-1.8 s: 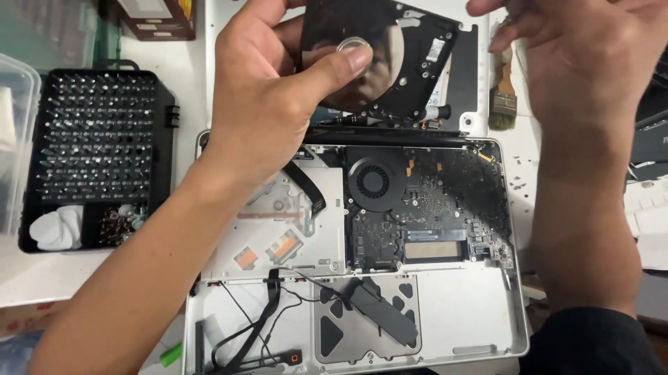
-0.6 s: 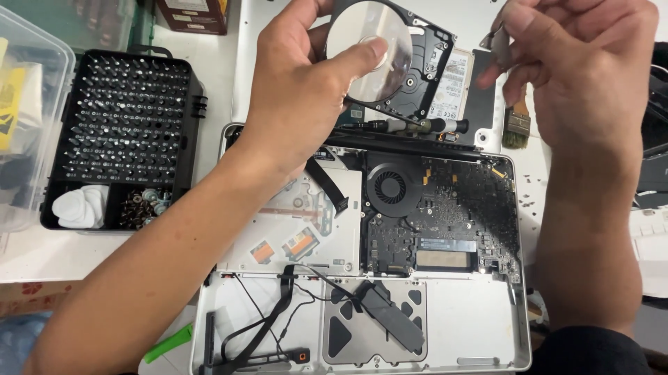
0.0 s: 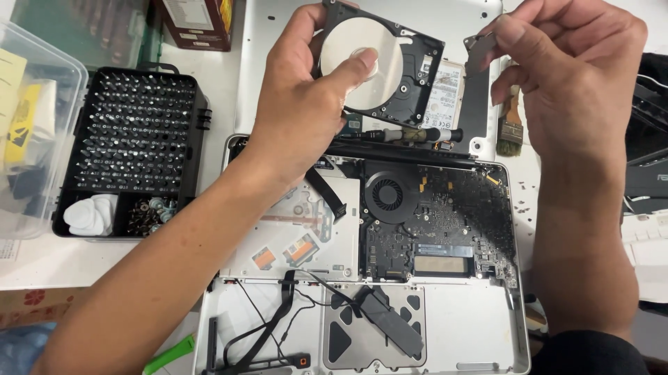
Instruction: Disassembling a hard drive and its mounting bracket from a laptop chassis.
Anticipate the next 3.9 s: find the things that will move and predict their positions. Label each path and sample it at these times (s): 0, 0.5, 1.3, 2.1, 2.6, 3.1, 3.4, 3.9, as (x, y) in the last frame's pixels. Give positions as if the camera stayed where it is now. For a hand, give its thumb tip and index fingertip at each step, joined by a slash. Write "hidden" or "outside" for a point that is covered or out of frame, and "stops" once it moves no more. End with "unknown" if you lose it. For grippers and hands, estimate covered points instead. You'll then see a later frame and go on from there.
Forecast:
opened hard drive with exposed platter: (378, 66) (381, 66) (380, 64) (381, 63) (378, 61) (380, 58) (383, 60) (392, 49)
silver metal magnet bracket: (480, 49) (474, 48) (489, 37) (486, 11) (423, 78) (428, 75) (431, 81) (511, 35)
left hand: (370, 52)/(357, 29) (373, 56)/(361, 29) (373, 55)/(359, 23) (374, 52)/(360, 23) (373, 49)/(360, 17) (374, 47)/(358, 13) (375, 48)/(361, 11) (382, 43)/outside
right hand: (495, 20)/(497, 35) (488, 25)/(496, 30) (509, 10)/(507, 16) (490, 45)/(502, 18) (430, 76)/(452, 66) (438, 76)/(468, 82) (449, 76)/(474, 98) (523, 34)/(550, 77)

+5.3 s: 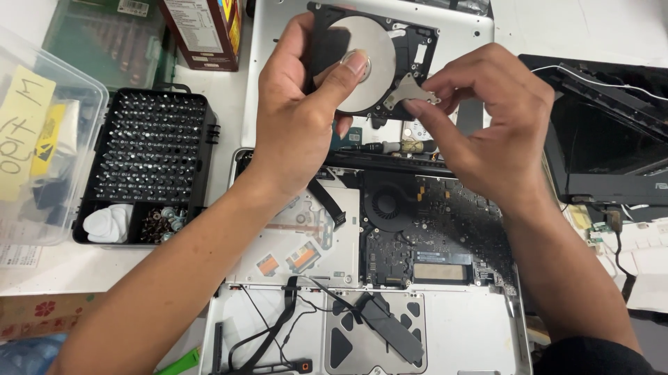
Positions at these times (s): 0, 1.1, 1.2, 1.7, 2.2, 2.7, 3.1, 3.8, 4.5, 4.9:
opened hard drive with exposed platter: (371, 65) (379, 73) (377, 71) (367, 65) (374, 63) (396, 90) (397, 93) (390, 92) (396, 80) (397, 81)
silver metal magnet bracket: (408, 92) (423, 96) (425, 96) (417, 99) (433, 87) (440, 80) (433, 86) (429, 83) (435, 60) (436, 58)
left hand: (362, 58)/(348, 28) (374, 67)/(377, 67) (372, 64)/(371, 69) (361, 57)/(368, 45) (374, 62)/(369, 60) (403, 102)/(387, 75) (399, 103)/(385, 77) (394, 96)/(379, 73) stops
right hand: (406, 96)/(428, 91) (420, 82)/(441, 83) (421, 82)/(440, 83) (422, 82)/(433, 87) (439, 67)/(444, 83) (450, 53)/(469, 69) (453, 55)/(463, 63) (441, 108)/(430, 67) (424, 93)/(446, 50) (433, 80)/(446, 50)

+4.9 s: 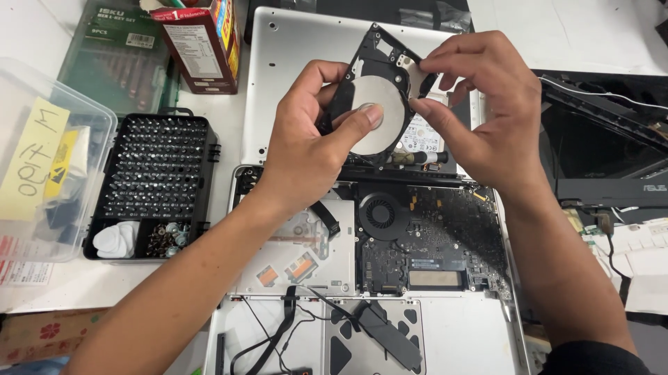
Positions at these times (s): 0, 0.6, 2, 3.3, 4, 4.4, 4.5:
opened hard drive with exposed platter: (381, 99) (383, 98) (344, 127) (299, 92) (315, 98) (337, 117) (345, 128)
silver metal magnet bracket: (415, 77) (420, 76) (361, 91) (305, 47) (324, 52) (358, 80) (367, 93)
small black plastic drive part: hidden hidden hidden hidden (375, 91) (418, 104) (416, 107)
left hand: (377, 109)/(363, 89) (379, 110)/(365, 87) (343, 81)/(347, 95) (270, 42)/(284, 49) (296, 47)/(297, 55) (338, 71)/(333, 84) (350, 79)/(344, 98)
right hand: (414, 96)/(424, 69) (415, 98)/(427, 56) (415, 94)/(402, 108) (318, 149)/(335, 157) (375, 93)/(380, 87) (412, 95)/(431, 94) (403, 98)/(422, 91)

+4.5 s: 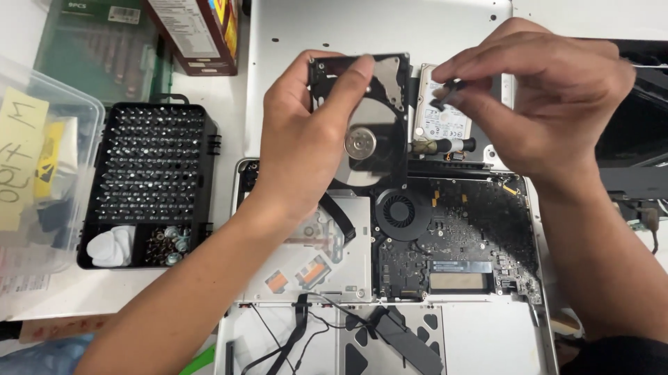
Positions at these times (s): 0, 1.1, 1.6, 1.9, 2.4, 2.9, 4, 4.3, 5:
opened hard drive with exposed platter: (360, 122) (383, 141) (395, 154) (394, 148) stops
silver metal magnet bracket: (387, 78) (409, 109) (408, 107) (408, 106) (408, 104) (412, 102) (408, 99) (409, 101) (416, 105)
small black plastic drive part: (446, 95) (431, 91) (405, 111) (404, 112) (407, 124) (403, 128) (404, 114) (416, 105) (424, 93)
left hand: (366, 62)/(359, 84) (375, 76)/(387, 101) (386, 80)/(407, 109) (388, 95)/(405, 101) (385, 98)/(408, 96) (385, 88)/(408, 91) stops
right hand: (430, 83)/(455, 75) (437, 92)/(453, 106) (418, 112)/(422, 123) (424, 116)/(420, 123) (404, 138)/(410, 122) (414, 127)/(405, 120) (410, 117)/(425, 106) (420, 99)/(429, 92) (427, 95)/(438, 78)

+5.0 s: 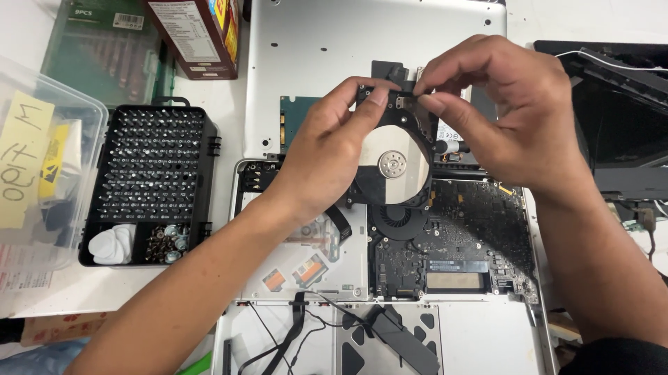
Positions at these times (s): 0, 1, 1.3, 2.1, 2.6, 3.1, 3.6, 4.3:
opened hard drive with exposed platter: (392, 147) (391, 158) (396, 163) (349, 106) (341, 100) (374, 145) (388, 207) (391, 175)
silver metal magnet bracket: (411, 106) (413, 128) (424, 134) (366, 60) (361, 52) (409, 116) (429, 204) (429, 155)
small black plastic drive part: (419, 95) (442, 65) (436, 77) hidden hidden hidden hidden hidden
left hand: (381, 90)/(401, 93) (380, 108)/(398, 107) (392, 111)/(409, 110) (324, 48)/(344, 38) (328, 49)/(331, 27) (384, 103)/(391, 79) (424, 179)/(431, 161) (411, 129)/(424, 124)
right hand: (421, 96)/(432, 79) (432, 71)/(455, 60) (439, 79)/(445, 65) (425, 88)/(424, 87) (425, 99)/(418, 98) (435, 128)/(371, 89) (390, 110)/(368, 107) (431, 117)/(429, 86)

